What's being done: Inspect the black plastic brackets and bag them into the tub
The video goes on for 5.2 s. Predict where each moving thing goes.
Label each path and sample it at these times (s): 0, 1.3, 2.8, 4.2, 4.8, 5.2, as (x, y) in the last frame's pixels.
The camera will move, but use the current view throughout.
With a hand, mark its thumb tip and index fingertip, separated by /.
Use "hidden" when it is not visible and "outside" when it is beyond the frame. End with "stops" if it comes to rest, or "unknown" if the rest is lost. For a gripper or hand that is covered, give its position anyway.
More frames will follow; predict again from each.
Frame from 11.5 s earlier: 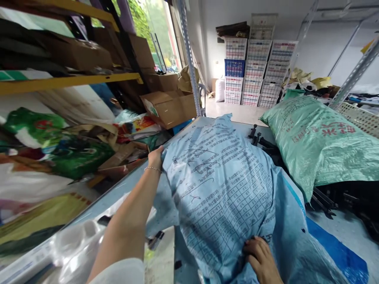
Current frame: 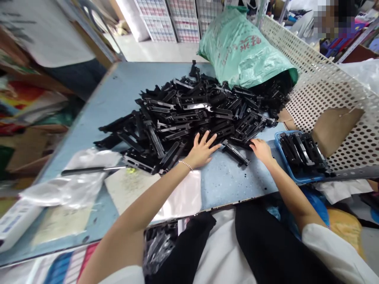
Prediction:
black plastic bracket: (235, 153) (221, 179) (216, 185) stops
black plastic bracket: hidden (239, 147) (228, 159) (200, 186) stops
left hand: (213, 156)/(222, 146) (226, 179)/(223, 178) (219, 171)/(218, 162) (206, 183)/(210, 173) (203, 172)/(211, 170) (202, 175)/(209, 172)
right hand: (251, 145)/(249, 143) (235, 185)/(231, 185) (233, 157)/(232, 163) (213, 202)/(224, 211) (215, 206)/(218, 201) (214, 205)/(220, 208)

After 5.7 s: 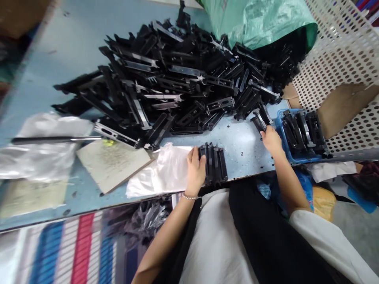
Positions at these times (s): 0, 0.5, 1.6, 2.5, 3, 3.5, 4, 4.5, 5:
black plastic bracket: (259, 123) (226, 156) (203, 163) hidden hidden hidden hidden hidden hidden
black plastic bracket: hidden (251, 111) (253, 115) (216, 158) (186, 158) (208, 161) hidden hidden hidden
black plastic bracket: hidden (263, 112) (263, 112) (263, 112) (263, 112) (256, 118) (227, 163) (202, 160) (196, 170)
left hand: (204, 155)/(199, 149) (233, 157)/(230, 150) (203, 156)/(200, 148) (221, 152)/(220, 153) (193, 156)/(178, 144) (210, 157)/(205, 146) (234, 156)/(233, 162) (200, 147)/(207, 146) (203, 150)/(214, 159)
right hand: (263, 131)/(264, 130) (242, 150)/(242, 150) (252, 115)/(252, 116) (225, 146)/(226, 153) (231, 144)/(227, 144) (261, 124)/(257, 119) (232, 146)/(234, 144) (214, 183)/(218, 186) (237, 152)/(233, 140)

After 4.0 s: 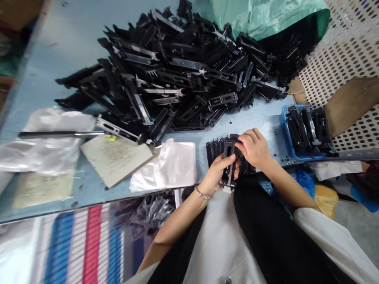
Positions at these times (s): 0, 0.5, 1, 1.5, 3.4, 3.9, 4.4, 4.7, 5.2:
blue woven sack: (303, 183) (303, 183) (303, 183) (303, 183) (303, 183) (294, 187) (286, 190) (282, 191) (282, 191)
black plastic bracket: (229, 162) (203, 158) (197, 167) (187, 158) (131, 224) hidden hidden hidden hidden
black plastic bracket: hidden hidden hidden hidden (218, 155) (218, 155) (218, 155) (218, 155) (201, 164)
clear plastic bag: hidden hidden hidden (169, 162) (145, 219) hidden hidden hidden hidden
left hand: (236, 154)/(235, 159) (202, 144)/(209, 142) (204, 146)/(216, 156) (184, 164)/(184, 167) (142, 222)/(141, 217) (153, 212)/(150, 207) (172, 186)/(175, 180) (184, 162)/(185, 165) (173, 165)/(176, 165)
right hand: (235, 143)/(236, 141) (215, 180)/(220, 182) (239, 149)/(235, 137) (215, 160)/(214, 159) unknown

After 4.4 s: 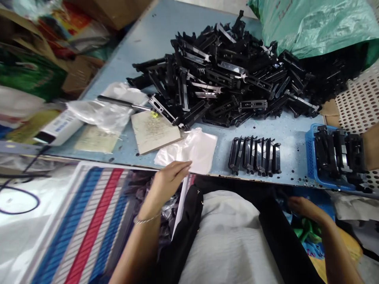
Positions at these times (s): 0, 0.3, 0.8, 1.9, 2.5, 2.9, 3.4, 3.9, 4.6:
black plastic bracket: (235, 155) (235, 155) (218, 159) (151, 208) hidden hidden hidden hidden hidden
black plastic bracket: hidden hidden (245, 150) (245, 150) (229, 140) (208, 136) (205, 153) (141, 186) hidden
black plastic bracket: hidden hidden hidden hidden (250, 153) (250, 153) (250, 153) (258, 157) (207, 130)
clear plastic bag: (191, 151) (192, 150) (193, 152) (153, 204) hidden hidden hidden hidden hidden
clear plastic bag: hidden hidden hidden (185, 149) (187, 150) (182, 151) (198, 151) (138, 198) hidden
left hand: (191, 169)/(193, 165) (204, 152)/(204, 155) (195, 152)/(197, 153) (155, 202)/(161, 191) (204, 154)/(203, 156) (192, 154)/(198, 152) (209, 177)/(217, 163) (145, 187)/(148, 182) (197, 150)/(200, 150)

